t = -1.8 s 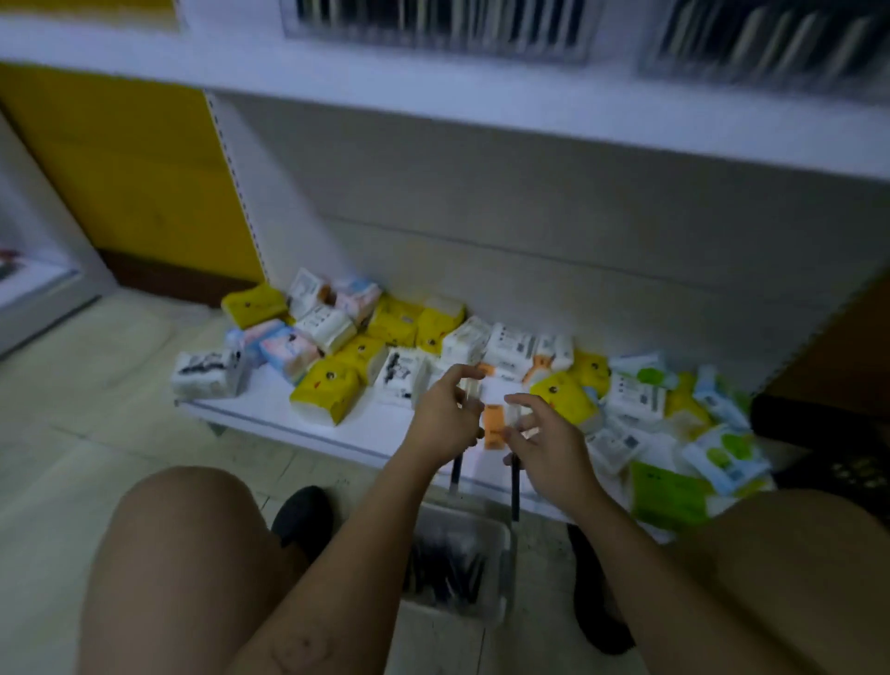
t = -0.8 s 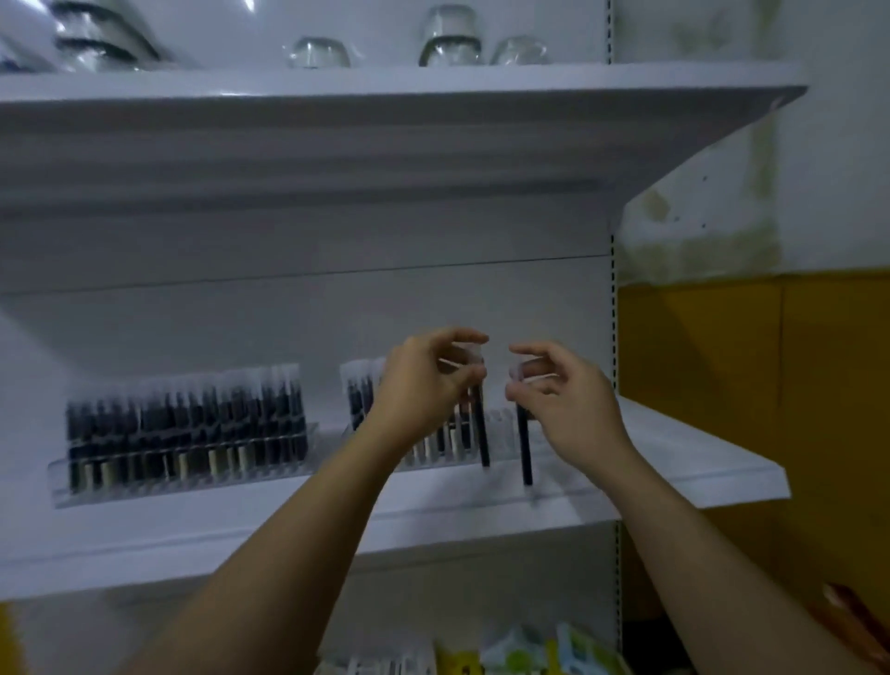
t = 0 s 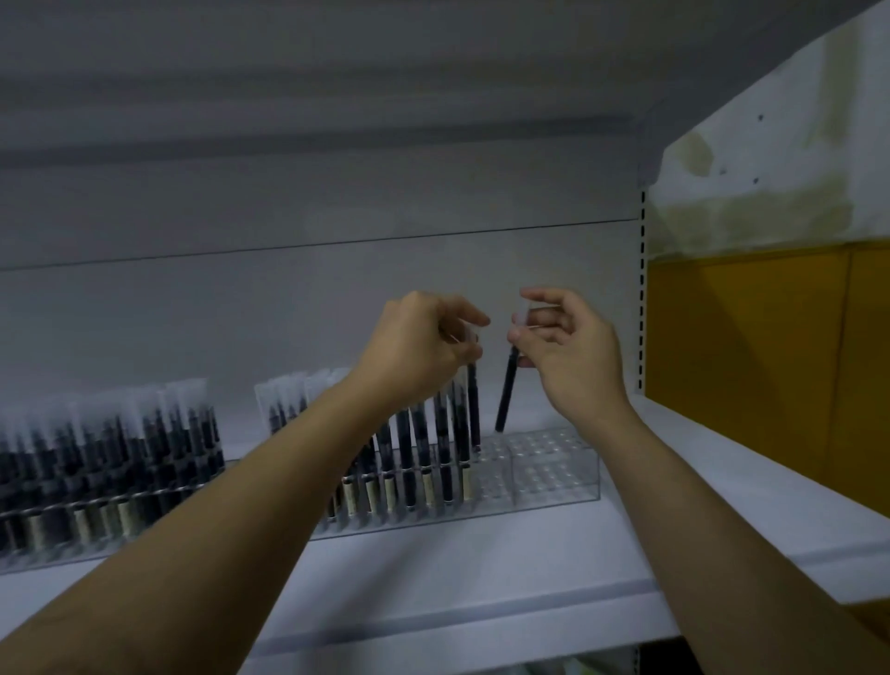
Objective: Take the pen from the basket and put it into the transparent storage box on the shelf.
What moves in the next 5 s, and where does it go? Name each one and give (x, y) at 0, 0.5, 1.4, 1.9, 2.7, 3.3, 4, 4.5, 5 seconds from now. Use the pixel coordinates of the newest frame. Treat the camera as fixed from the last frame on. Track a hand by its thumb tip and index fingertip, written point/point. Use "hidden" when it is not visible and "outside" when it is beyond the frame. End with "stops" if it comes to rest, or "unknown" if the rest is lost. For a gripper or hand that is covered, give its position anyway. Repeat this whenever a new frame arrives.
black pen with clear cap: (473, 390) (476, 406) (473, 413) (472, 414) hidden hidden hidden hidden hidden
black pen with clear cap: (512, 369) (496, 415) stops
left hand: (482, 343)/(487, 321) (478, 351)/(480, 327) (497, 346)/(471, 362) (486, 355)/(471, 354) outside/(245, 619) outside outside outside outside
right hand: (510, 327)/(520, 294) (499, 394)/(487, 339) (497, 415)/(488, 336) (496, 420)/(490, 336) outside/(256, 616) outside outside outside outside

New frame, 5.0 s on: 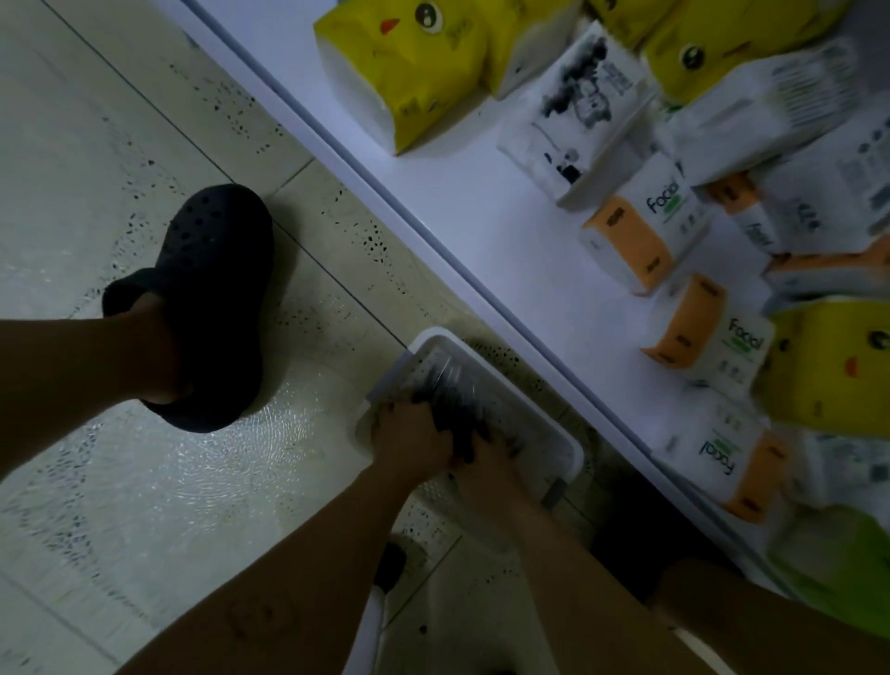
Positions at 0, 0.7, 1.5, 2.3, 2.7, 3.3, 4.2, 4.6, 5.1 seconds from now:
left hand: (455, 429)/(446, 442) (453, 447)/(463, 382) unknown
right hand: (450, 455)/(451, 437) (503, 489)/(552, 415) unknown

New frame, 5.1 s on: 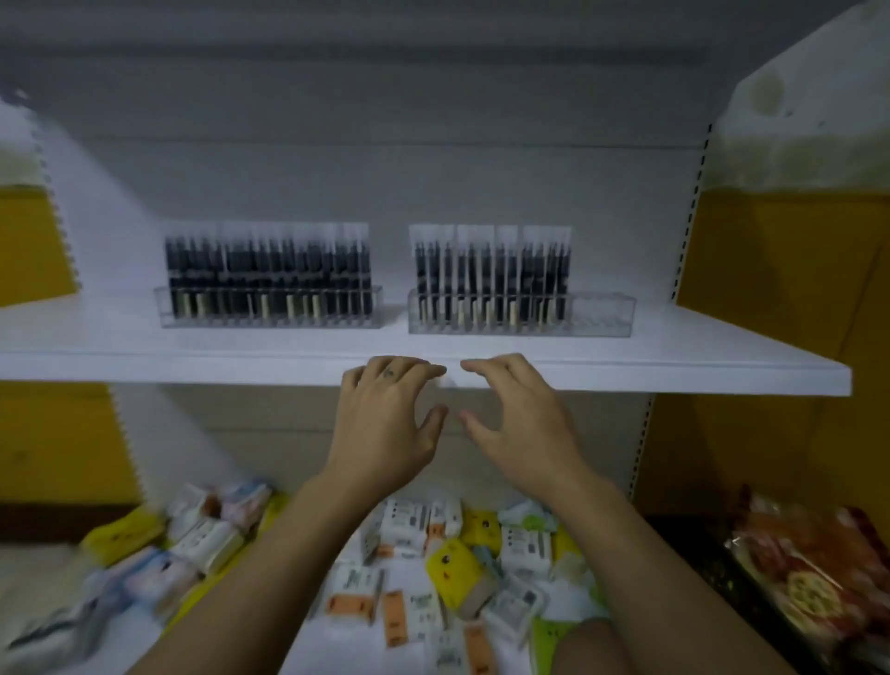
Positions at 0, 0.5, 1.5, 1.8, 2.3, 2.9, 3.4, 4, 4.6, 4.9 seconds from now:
black pen with clear cap and cream end: hidden hidden hidden hidden hidden hidden outside (349, 596) (509, 361) (559, 263)
black pen with clear cap: hidden hidden hidden hidden hidden outside outside (394, 583) (550, 369) (590, 275)
left hand: (443, 407)/(439, 373) (369, 627)/(362, 577) outside outside outside outside outside (358, 546)/(357, 544) (524, 325)/(519, 284) (577, 228)/(571, 193)
right hand: (459, 406)/(461, 358) (381, 629)/(387, 569) outside outside outside outside outside (382, 550)/(378, 518) (544, 337)/(556, 298) (589, 242)/(602, 207)

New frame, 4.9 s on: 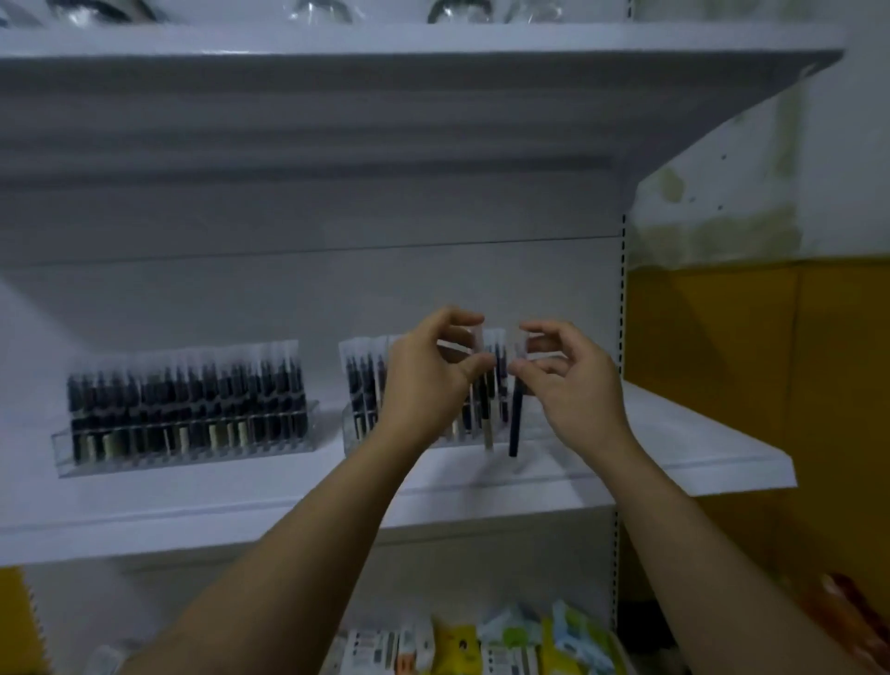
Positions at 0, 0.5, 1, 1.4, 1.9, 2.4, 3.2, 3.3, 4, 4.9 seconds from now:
black pen with clear cap and cream end: (483, 388) (498, 347) (491, 370) (490, 379) hidden hidden hidden hidden hidden hidden
black pen with clear cap: (517, 394) (519, 340) (505, 370) (504, 377) hidden hidden hidden hidden hidden hidden
left hand: (496, 351)/(485, 319) (506, 309)/(498, 296) (504, 319)/(497, 312) (496, 337)/(487, 324) (461, 391)/(461, 346) (308, 628)/(302, 578) outside outside outside outside
right hand: (512, 360)/(519, 327) (519, 313)/(530, 287) (513, 343)/(502, 311) (507, 370)/(499, 317) (483, 409)/(481, 344) (323, 628)/(322, 567) outside outside outside outside

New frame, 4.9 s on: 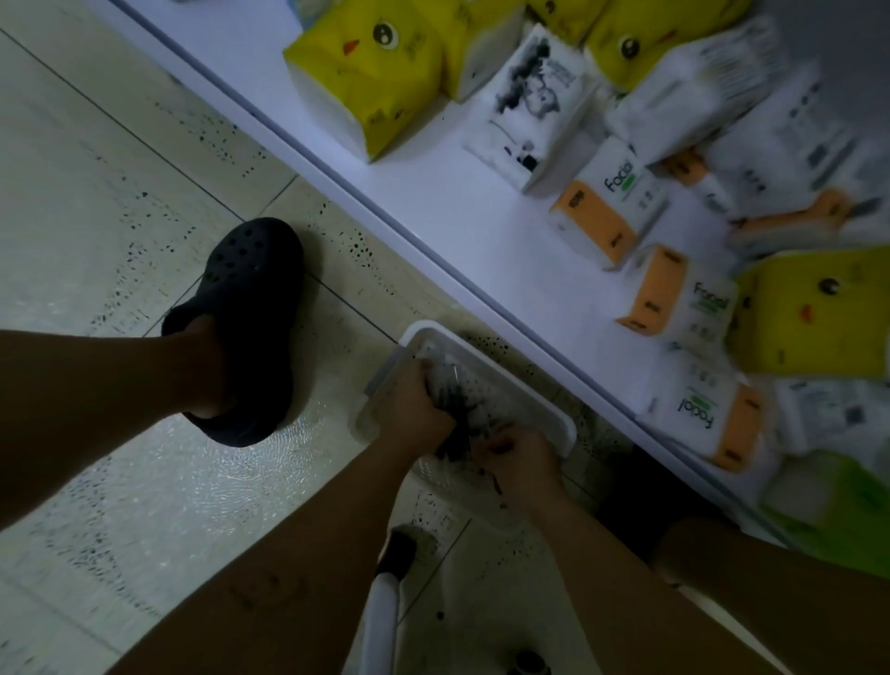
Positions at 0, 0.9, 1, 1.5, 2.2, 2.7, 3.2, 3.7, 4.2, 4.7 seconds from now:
black pen with clear cap and cream end: hidden (623, 553) (717, 621) hidden hidden hidden hidden hidden hidden hidden
black pen with clear cap and cream end: hidden (694, 494) (768, 502) hidden hidden hidden hidden hidden hidden hidden
left hand: (461, 422)/(439, 370) (704, 492)/(736, 416) (867, 565)/(886, 454) unknown
right hand: (481, 453)/(487, 462) (719, 520)/(690, 504) (813, 555)/(821, 522) unknown

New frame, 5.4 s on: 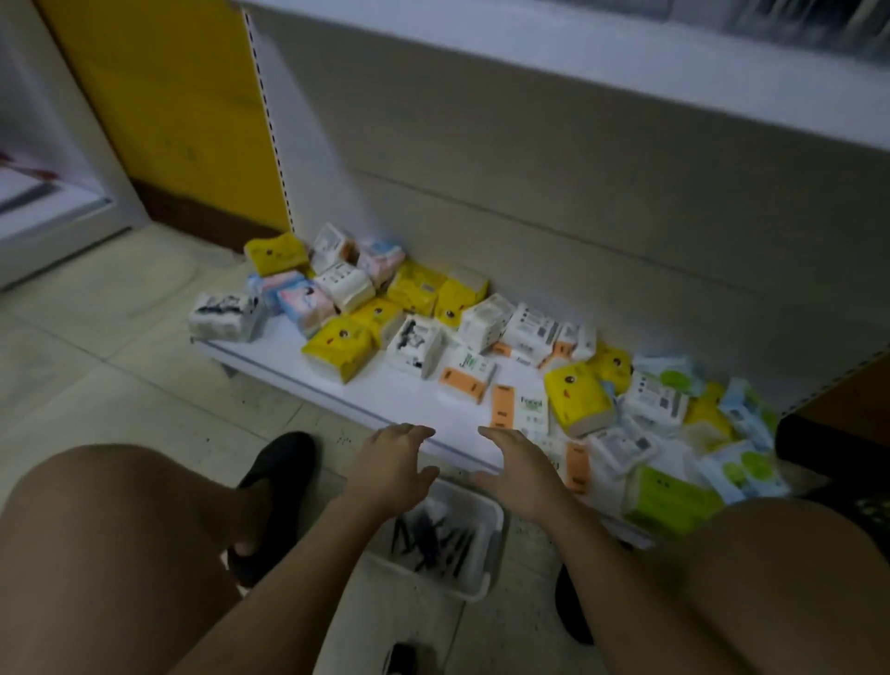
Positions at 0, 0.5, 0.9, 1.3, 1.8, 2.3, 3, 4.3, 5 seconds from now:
black pen with clear cap and cream end: hidden hidden hidden hidden hidden (425, 501) (556, 406) outside outside
black pen with clear cap: hidden hidden hidden hidden hidden (473, 524) (613, 399) outside outside
left hand: (442, 465)/(435, 423) (410, 510)/(401, 502) (420, 538)/(414, 543) (425, 532)/(420, 539) (409, 520)/(403, 515) (433, 479)/(435, 489) (583, 359)/(594, 327) outside outside
right hand: (466, 471)/(478, 424) (460, 540)/(459, 538) (441, 546)/(439, 547) (422, 544)/(421, 552) (433, 534)/(434, 533) (463, 509)/(451, 512) (604, 376)/(603, 376) outside outside

